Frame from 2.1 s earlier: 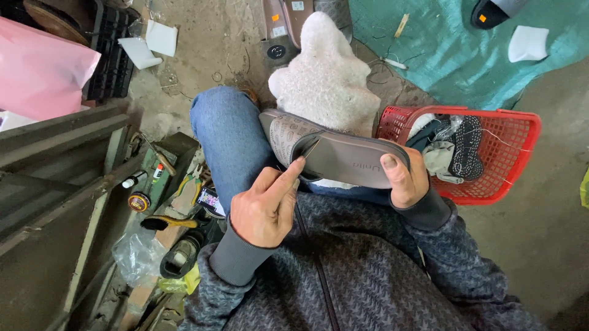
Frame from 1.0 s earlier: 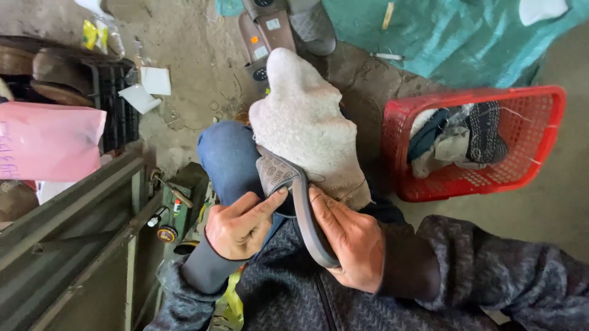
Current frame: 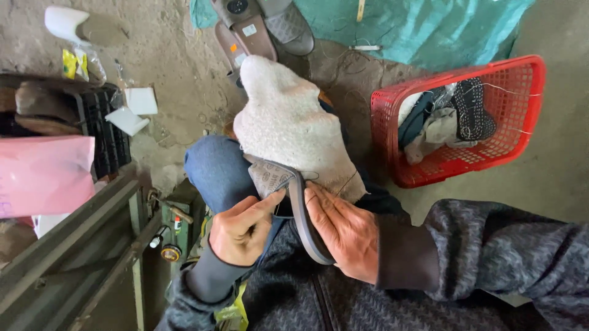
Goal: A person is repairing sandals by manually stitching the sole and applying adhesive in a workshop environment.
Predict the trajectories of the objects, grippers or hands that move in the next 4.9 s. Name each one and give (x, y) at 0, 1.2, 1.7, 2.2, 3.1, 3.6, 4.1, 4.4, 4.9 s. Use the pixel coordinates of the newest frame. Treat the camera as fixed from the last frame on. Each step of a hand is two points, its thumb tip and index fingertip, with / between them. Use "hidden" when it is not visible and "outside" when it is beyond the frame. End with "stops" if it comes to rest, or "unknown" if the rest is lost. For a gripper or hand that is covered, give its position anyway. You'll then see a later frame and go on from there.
grey patterned slide sandal: (294, 202) (267, 216) (273, 217) (271, 215) (272, 214) (267, 210) (282, 214) (279, 213) (290, 206)
stitching awl: (274, 196) (235, 213) (244, 207) (243, 213) (250, 209) (244, 209) (245, 232) (225, 251) (262, 230)
thin dark stitching thread: (311, 177) hidden (276, 189) (272, 187) (276, 193) (268, 193) (264, 212) (258, 208) (272, 208)
left hand: (263, 211)/(279, 191) (240, 214)/(228, 213) (251, 210)/(248, 183) (261, 216)/(230, 186) (262, 211)/(249, 223) (257, 209)/(234, 228) (260, 228)/(238, 247) (239, 231)/(243, 246) (258, 215)/(263, 238)
right hand: (319, 214)/(305, 191) (275, 188)/(278, 180) (283, 189)/(268, 185) (286, 188)/(268, 179) (291, 190)/(278, 194) (283, 189)/(273, 188) (304, 208)/(307, 206) (337, 246)/(331, 260) (307, 274)/(309, 201)

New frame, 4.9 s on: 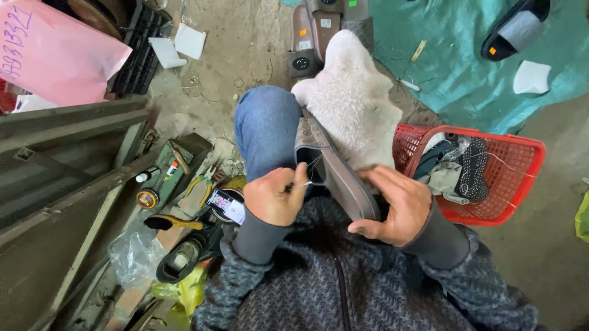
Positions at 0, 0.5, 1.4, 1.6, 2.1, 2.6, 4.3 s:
grey patterned slide sandal: (335, 170) (350, 160) (355, 158) (359, 156) (357, 156) (356, 162) hidden
stitching awl: (296, 186) (308, 190) (335, 203) (344, 207) (356, 201) (273, 186) hidden
thin dark stitching thread: (313, 168) (329, 166) (350, 163) (356, 160) hidden hidden hidden
left hand: (300, 169)/(293, 194) (327, 185)/(331, 185) (350, 186)/(356, 185) (358, 182)/(362, 181) (357, 176)/(364, 172) (297, 160)/(302, 154) (173, 180)/(165, 181)
right hand: (342, 231)/(359, 169) (380, 200)/(399, 188) (391, 210)/(387, 148) (399, 187)/(392, 148) (415, 173)/(398, 174) (426, 152)/(414, 172) unknown

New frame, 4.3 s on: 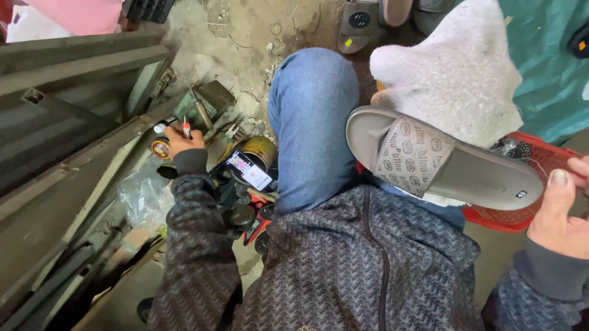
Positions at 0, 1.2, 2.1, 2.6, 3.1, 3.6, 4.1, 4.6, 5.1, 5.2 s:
grey patterned slide sandal: hidden (439, 161) (463, 168) (478, 169) (465, 164) (453, 159) (455, 160) (412, 159) stops
lighter with orange-red top: (187, 129) (234, 150) (416, 202) (422, 194) (416, 179) (405, 181) (406, 181) (395, 195) (389, 202) (388, 201)
thin dark stitching thread: hidden hidden (488, 158) (487, 187) (457, 207) (444, 211) (448, 212) hidden hidden hidden
left hand: (193, 131)/(184, 131) (244, 156)/(232, 147) (415, 208)/(425, 196) (416, 185)/(417, 204) (413, 165)/(398, 202) (404, 166)/(400, 197) (401, 169)/(409, 192) (423, 204)/(395, 182) (416, 210)/(400, 175) (413, 209)/(400, 171)

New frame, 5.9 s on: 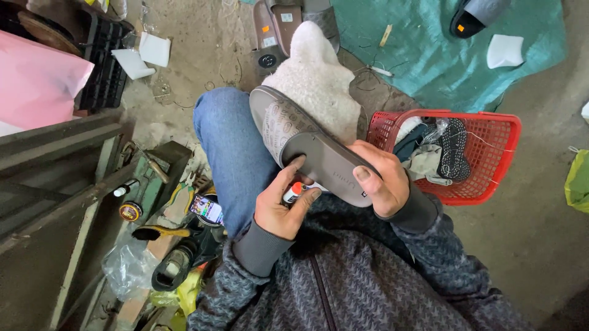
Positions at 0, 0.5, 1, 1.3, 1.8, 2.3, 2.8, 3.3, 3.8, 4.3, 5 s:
grey patterned slide sandal: (313, 147) (315, 144) (338, 150) (343, 122) (322, 103) (318, 119) (316, 121) (316, 115) (321, 108) (320, 113) (322, 145)
lighter with orange-red top: (294, 193) (294, 196) (283, 177) (288, 152) (273, 132) (275, 139) (277, 144) (286, 135) (214, 146) (204, 136) (169, 182)
thin dark stitching thread: hidden hidden hidden (320, 162) (314, 162) (308, 162) (302, 162) (302, 161) (340, 156) hidden hidden
left hand: (319, 190)/(301, 159) (321, 193)/(302, 158) (305, 173)/(296, 158) (296, 156)/(295, 131) (286, 131)/(285, 134) (273, 126)/(278, 155) (274, 137)/(289, 150) (279, 131)/(298, 141) (238, 138)/(207, 115) (239, 127)/(226, 113) (209, 166)/(203, 159)
right hand: (349, 172)/(341, 145) (361, 185)/(345, 164) (324, 181)/(317, 177) (324, 172)/(328, 172) (326, 154)/(327, 158) (312, 168)/(315, 170) (307, 173)/(311, 174) (307, 170)/(311, 173) (330, 159)/(337, 163) (387, 95)/(387, 94) (412, 105)/(406, 108)

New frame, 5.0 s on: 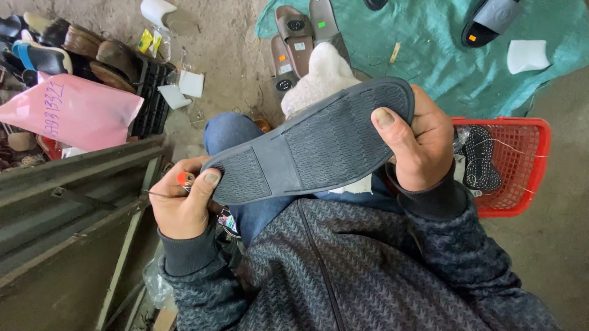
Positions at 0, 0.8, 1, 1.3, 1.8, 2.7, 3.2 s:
grey patterned slide sandal: (308, 145) (285, 143) (289, 146) (298, 149) (299, 143) (307, 127) (333, 127)
stitching awl: (162, 195) hidden hidden hidden hidden (173, 172) (202, 128)
lighter with orange-red top: (186, 181) (185, 227) (189, 238) (195, 239) (194, 233) (188, 159) (219, 122)
left hand: (218, 168)/(214, 163) (222, 203)/(199, 185) (220, 213)/(204, 198) (222, 213)/(218, 203) (227, 209)/(212, 191) (206, 152)/(208, 146) (236, 118)/(242, 113)
right hand: (380, 105)/(377, 108) (394, 103)/(358, 74) (380, 119)/(352, 84) (385, 124)/(360, 108) (388, 118)/(390, 134) (350, 149)/(343, 178) (389, 143)/(382, 159)

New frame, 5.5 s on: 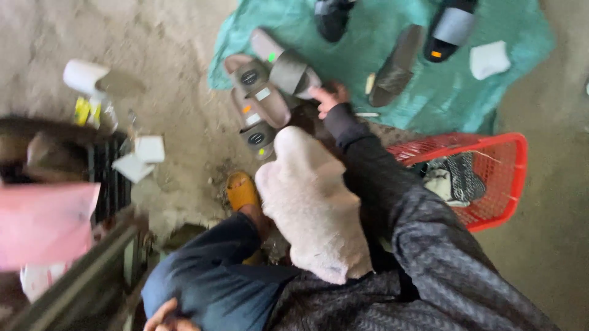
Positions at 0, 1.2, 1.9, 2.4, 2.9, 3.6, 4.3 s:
grey patterned slide sandal with green sticker: (287, 66) (254, 214) (242, 235) (214, 279) (348, 271) (341, 258) (343, 276)
stitching awl: hidden hidden hidden hidden (259, 312) (319, 262) (304, 266)
lighter with orange-red top: hidden outside (174, 266) (157, 294) (157, 294) hidden hidden
left hand: (162, 314)/(174, 308) outside (172, 266)/(172, 265) (136, 307)/(144, 285) (267, 309)/(259, 283) (309, 289)/(316, 268) (286, 305)/(299, 272)
right hand: (310, 89)/(324, 80) (359, 197)/(357, 189) (342, 217)/(332, 179) (332, 231)/(325, 225) (410, 230)/(400, 238) (389, 229)/(375, 224) (379, 280)/(365, 241)

